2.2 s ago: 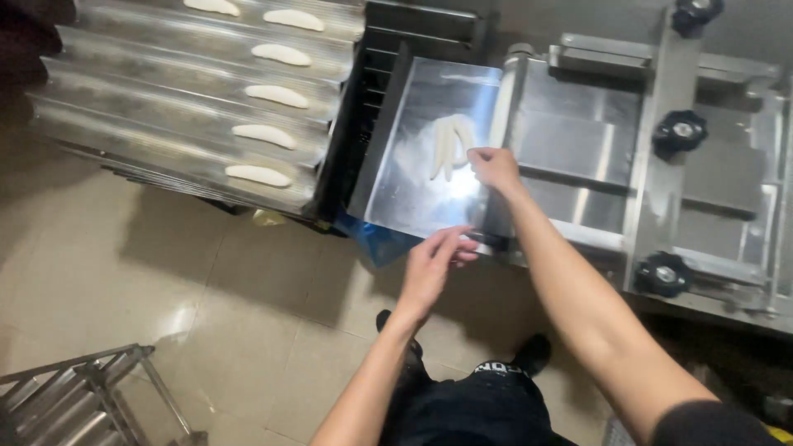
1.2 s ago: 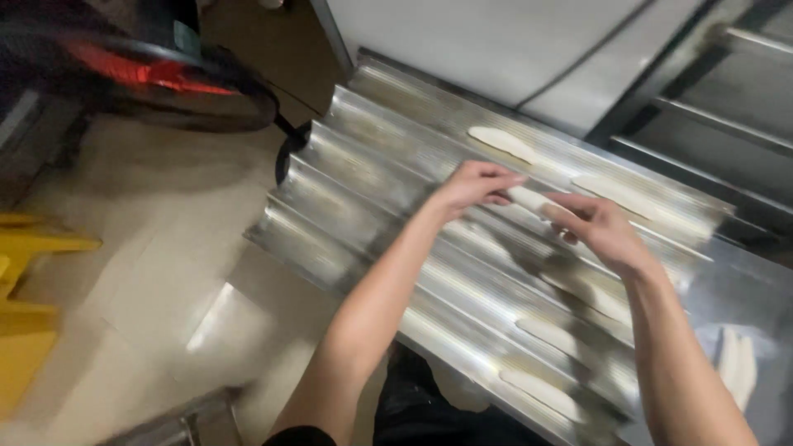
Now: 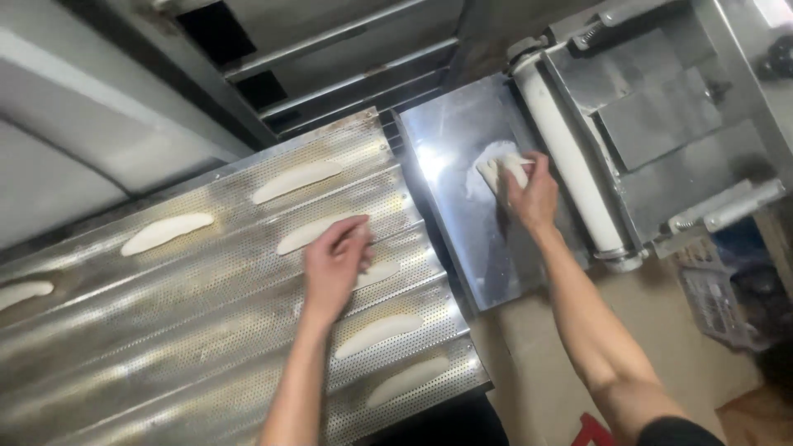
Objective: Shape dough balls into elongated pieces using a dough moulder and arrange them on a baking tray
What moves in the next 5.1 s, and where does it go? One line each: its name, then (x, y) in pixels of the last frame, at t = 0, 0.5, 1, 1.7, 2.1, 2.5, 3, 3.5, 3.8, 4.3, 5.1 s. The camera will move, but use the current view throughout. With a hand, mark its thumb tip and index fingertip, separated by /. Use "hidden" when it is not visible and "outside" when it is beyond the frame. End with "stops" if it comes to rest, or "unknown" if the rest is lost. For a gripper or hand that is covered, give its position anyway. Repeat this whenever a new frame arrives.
elongated dough piece: (515, 170) (185, 291) (202, 266) stops
elongated dough piece: hidden hidden (516, 169) (206, 318) (15, 348) (27, 336) stops
elongated dough piece: hidden (504, 184) (504, 184) (511, 176) (514, 172) (517, 167) (518, 177) (213, 325) (231, 312) stops
elongated dough piece: hidden (505, 181) (505, 181) (505, 181) (505, 181) (505, 181) (505, 181) (505, 181) (505, 170) (520, 166) (40, 390)
left hand: (365, 235)/(365, 220) (169, 290)/(172, 280) (177, 275)/(168, 277) (187, 313)/(195, 296) (1, 335)/(1, 329) (91, 308)/(76, 301) (429, 241)/(421, 220) (193, 331)/(193, 320) (203, 315)/(178, 313) (425, 251)/(419, 234) (17, 385)/(9, 377)
right hand: (508, 175)/(522, 164) (203, 299)/(199, 278) (520, 178)/(531, 164) (219, 330)/(203, 308) (45, 354)/(28, 341) (525, 162)/(532, 160) (504, 184)/(509, 166) (250, 325)/(232, 318) (493, 172)/(496, 165) (511, 175)/(520, 151) (83, 386)/(57, 379)

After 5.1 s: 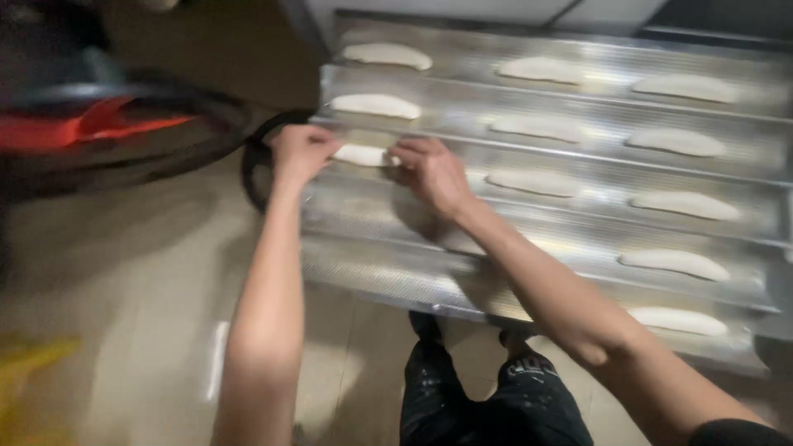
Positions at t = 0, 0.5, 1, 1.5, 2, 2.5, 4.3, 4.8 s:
elongated dough piece: outside outside (792, 207) (348, 204) (412, 250) hidden hidden hidden
left hand: (338, 141)/(331, 133) (557, 177)/(541, 155) (756, 217)/(707, 174) (340, 184)/(339, 178) (705, 226)/(696, 214) outside outside outside
right hand: (404, 168)/(395, 151) outside (791, 228)/(773, 213) (384, 218)/(379, 196) (776, 254)/(782, 233) outside outside outside

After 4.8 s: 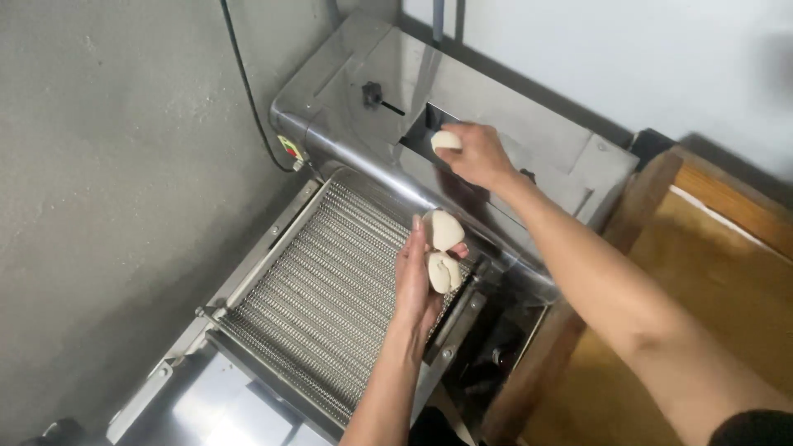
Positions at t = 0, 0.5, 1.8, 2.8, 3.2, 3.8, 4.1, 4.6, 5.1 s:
round dough ball: (444, 229) (447, 134) hidden hidden hidden hidden hidden hidden hidden
round dough ball: (442, 271) (459, 220) hidden hidden hidden hidden hidden hidden hidden
round dough ball: hidden hidden hidden outside (436, 143) hidden hidden hidden hidden
round dough ball: hidden hidden hidden outside (451, 229) (427, 134) hidden hidden hidden
round dough ball: hidden hidden hidden (764, 388) (442, 269) (449, 221) (449, 165) hidden hidden
left hand: (425, 220)/(443, 213) (418, 183)/(451, 173) outside outside (433, 218)/(456, 212) (396, 190)/(439, 183) (392, 161)/(433, 151) (387, 267)/(422, 252) outside
right hand: (440, 150)/(446, 126) (437, 142)/(443, 118) outside outside (430, 151)/(435, 128) (429, 139)/(427, 118) (443, 181)/(443, 145) (529, 160)/(528, 141) outside

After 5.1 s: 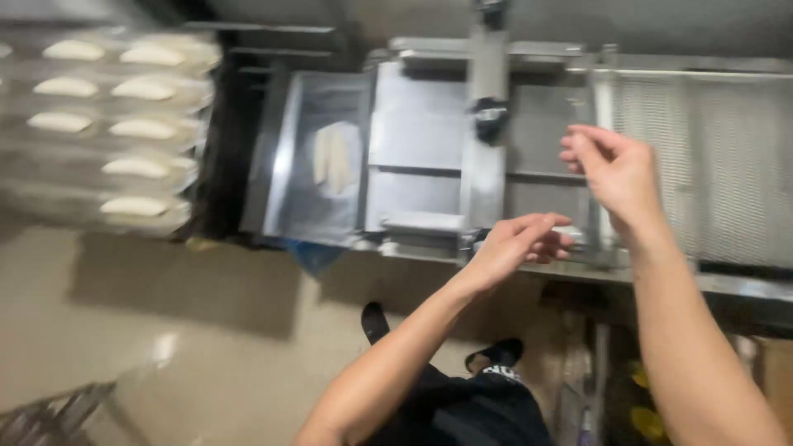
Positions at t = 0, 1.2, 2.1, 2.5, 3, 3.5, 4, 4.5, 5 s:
elongated dough piece: hidden (122, 125) (200, 129) outside (34, 188) stops
elongated dough piece: hidden hidden hidden hidden (228, 118) (332, 140) (10, 149) outside outside
left hand: (549, 221)/(564, 226) (38, 144)/(58, 143) (105, 135)/(140, 135) (3, 176)/(21, 173) (3, 158)/(11, 160) (134, 150)/(150, 149) (31, 146)/(52, 145) outside outside
right hand: (572, 142)/(567, 132) (55, 159)/(68, 152) (232, 146)/(246, 142) (16, 186)/(20, 170) (198, 160)/(211, 156) (345, 151)/(357, 141) (48, 166)/(63, 151) outside outside

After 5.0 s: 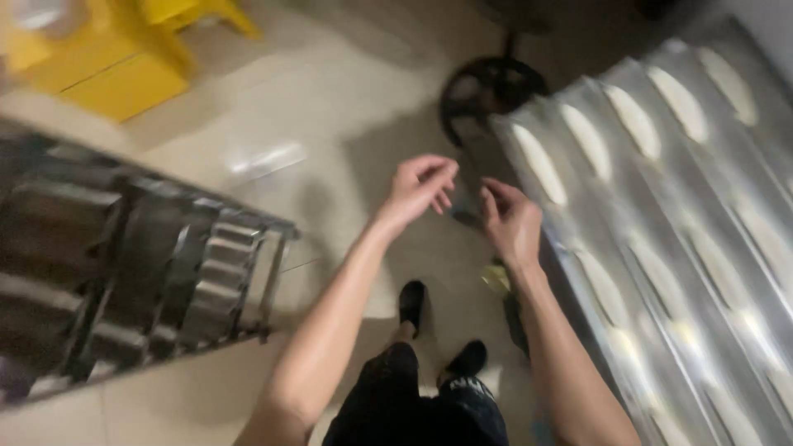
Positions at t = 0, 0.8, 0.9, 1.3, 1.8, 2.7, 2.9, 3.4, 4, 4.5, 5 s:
perforated metal baguette tray: hidden outside outside (179, 328) (617, 328) (678, 242) stops
left hand: (455, 165)/(456, 165) outside outside outside (462, 297)/(447, 282) (752, 270)/(784, 236) outside outside outside outside outside
right hand: (486, 194)/(484, 182) outside outside (402, 355)/(392, 351) outside outside outside outside outside outside outside

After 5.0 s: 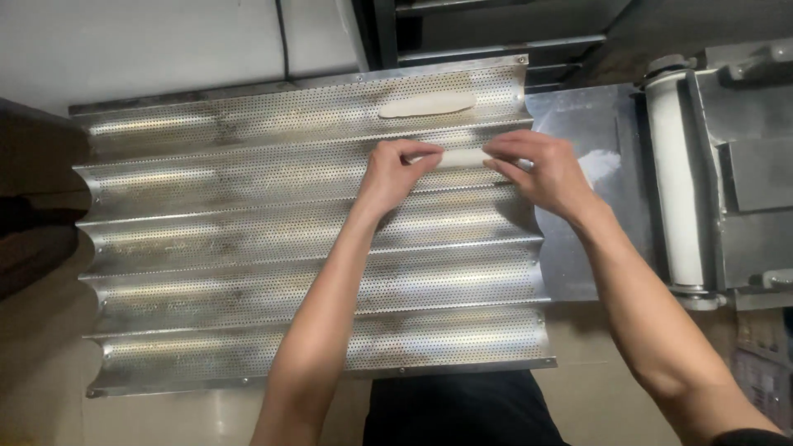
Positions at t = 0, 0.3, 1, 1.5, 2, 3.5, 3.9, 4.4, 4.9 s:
elongated dough piece: (589, 198) (589, 195) (556, 225) (471, 232) (695, 377) hidden hidden hidden hidden
left hand: (440, 166)/(443, 153) (429, 167)/(424, 155) (555, 220)/(538, 195) (435, 218)/(427, 214) outside outside outside outside outside
right hand: (490, 167)/(484, 150) (585, 161)/(588, 154) (564, 227)/(551, 227) (509, 226)/(503, 207) outside outside outside outside outside

